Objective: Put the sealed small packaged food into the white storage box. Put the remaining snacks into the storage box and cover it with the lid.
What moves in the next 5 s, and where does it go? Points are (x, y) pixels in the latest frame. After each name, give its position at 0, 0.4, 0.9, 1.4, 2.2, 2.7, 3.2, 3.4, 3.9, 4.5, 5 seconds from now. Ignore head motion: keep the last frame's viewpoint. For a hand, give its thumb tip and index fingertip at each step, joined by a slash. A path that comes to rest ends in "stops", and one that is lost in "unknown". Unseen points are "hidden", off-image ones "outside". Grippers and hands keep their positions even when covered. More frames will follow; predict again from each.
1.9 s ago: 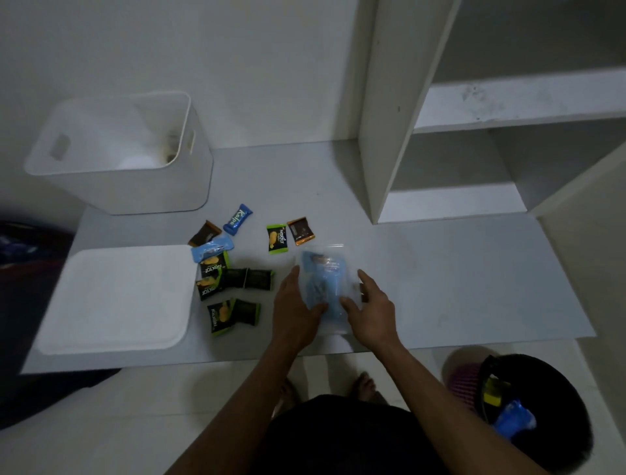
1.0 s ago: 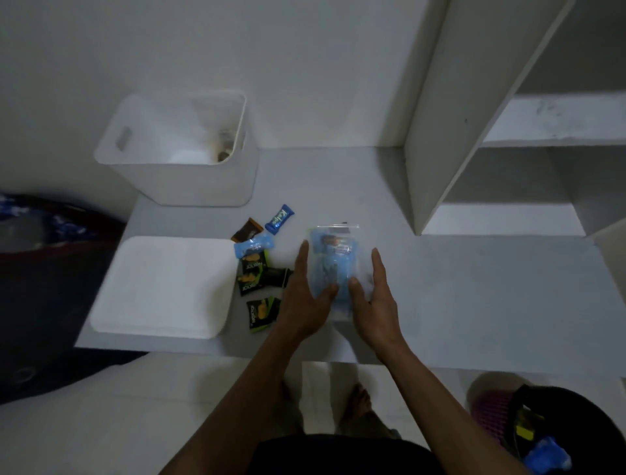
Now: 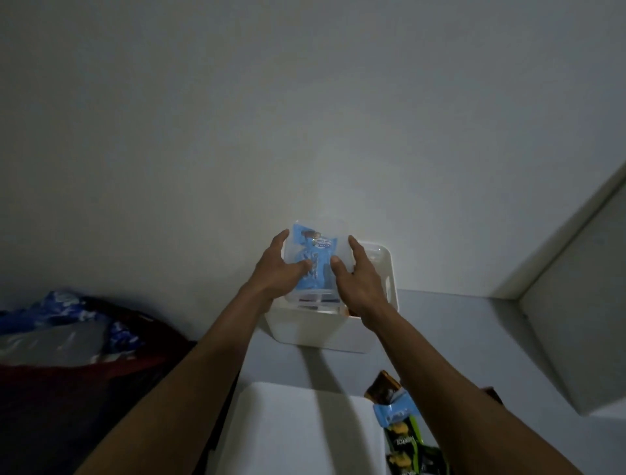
clear bag of blue packaged food: (315, 264) (303, 279) (300, 301) (301, 301) (300, 292) (295, 283) stops
bunch of black-green snack packets: (416, 462) (416, 462) (416, 462) (416, 462) (416, 462) (416, 462) (416, 462) (416, 462) outside (436, 472) (438, 461)
bunch of black-green and brown snack packets: (477, 407) (477, 407) (477, 407) (477, 407) (477, 407) (477, 407) (477, 407) (477, 407) (462, 438) (494, 447) (488, 464)
left hand: (313, 260)/(287, 229) (301, 276)/(285, 247) (299, 290)/(281, 263) (300, 289)/(286, 268) (294, 284)/(286, 268) (342, 307)/(326, 283) (442, 465)/(407, 428) outside/(427, 457) outside/(430, 463) outside/(450, 452) (472, 464)/(457, 451)
right hand: (338, 254)/(354, 234) (311, 269)/(326, 251) (305, 293)/(324, 271) (304, 293)/(323, 273) (308, 288)/(319, 265) (383, 314)/(393, 291) (521, 425)/(524, 409) (502, 422)/(505, 396) (466, 474)/(450, 445) (499, 463)/(487, 433) (496, 455)/(488, 437)

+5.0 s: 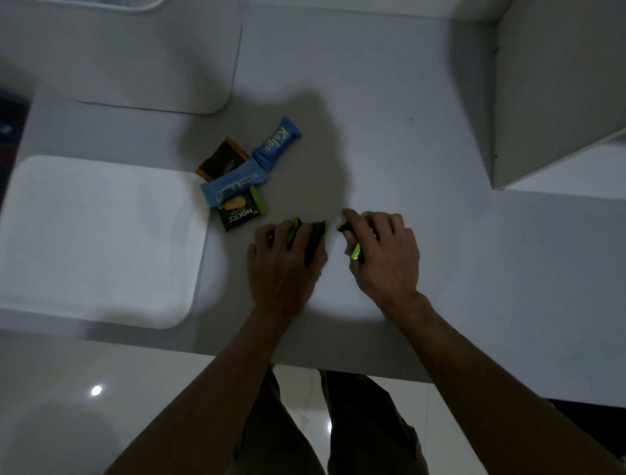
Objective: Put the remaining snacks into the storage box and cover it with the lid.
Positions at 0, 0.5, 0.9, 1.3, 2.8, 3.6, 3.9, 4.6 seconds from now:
bunch of black-green snack packets: (301, 238) (270, 221) outside outside (148, 40) (148, 40) (148, 40) hidden
bunch of black-green and brown snack packets: (356, 240) (364, 221) outside outside hidden hidden hidden hidden
light blue and black-green snack packets: (236, 193) (236, 193) (236, 193) (236, 193) (251, 211) (286, 197) (285, 197) outside
brown and dark blue snack packets: (250, 152) (250, 152) (250, 152) (250, 152) (268, 159) (335, 167) (334, 174) outside
left hand: (317, 240)/(305, 228) (272, 220)/(259, 210) outside outside (233, 200)/(234, 179) (290, 175)/(270, 185) (289, 176)/(274, 173) outside
right hand: (351, 231)/(351, 213) (360, 212)/(359, 195) outside outside (257, 160)/(258, 151) (334, 168)/(351, 150) (331, 173)/(343, 166) outside

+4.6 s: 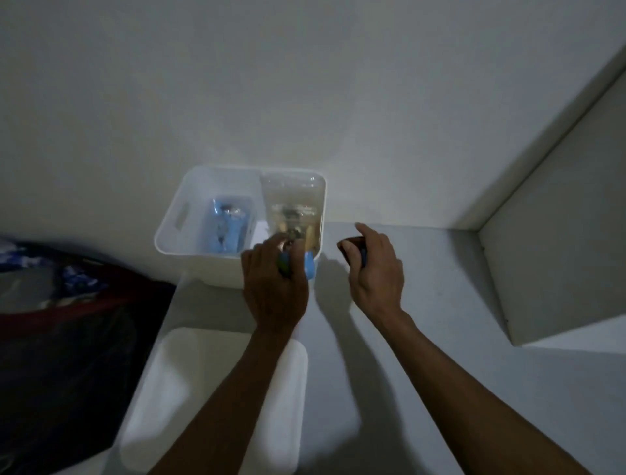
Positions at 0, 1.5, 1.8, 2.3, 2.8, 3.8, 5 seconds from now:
white storage box lid: (215, 406) (215, 406) (215, 406) (216, 406) (191, 415) (212, 243) (241, 212)
left hand: (294, 242)/(286, 240) (231, 394)/(216, 369) (174, 455)/(154, 432) (158, 411)/(137, 389) (147, 427)/(115, 395) (175, 257)/(124, 224) (205, 217)/(168, 202)
right hand: (350, 243)/(359, 226) (316, 369)/(332, 343) (297, 443)/(318, 419) (275, 416)/(306, 401) (253, 426)/(289, 407) (273, 260)/(327, 240) (293, 221)/(327, 211)

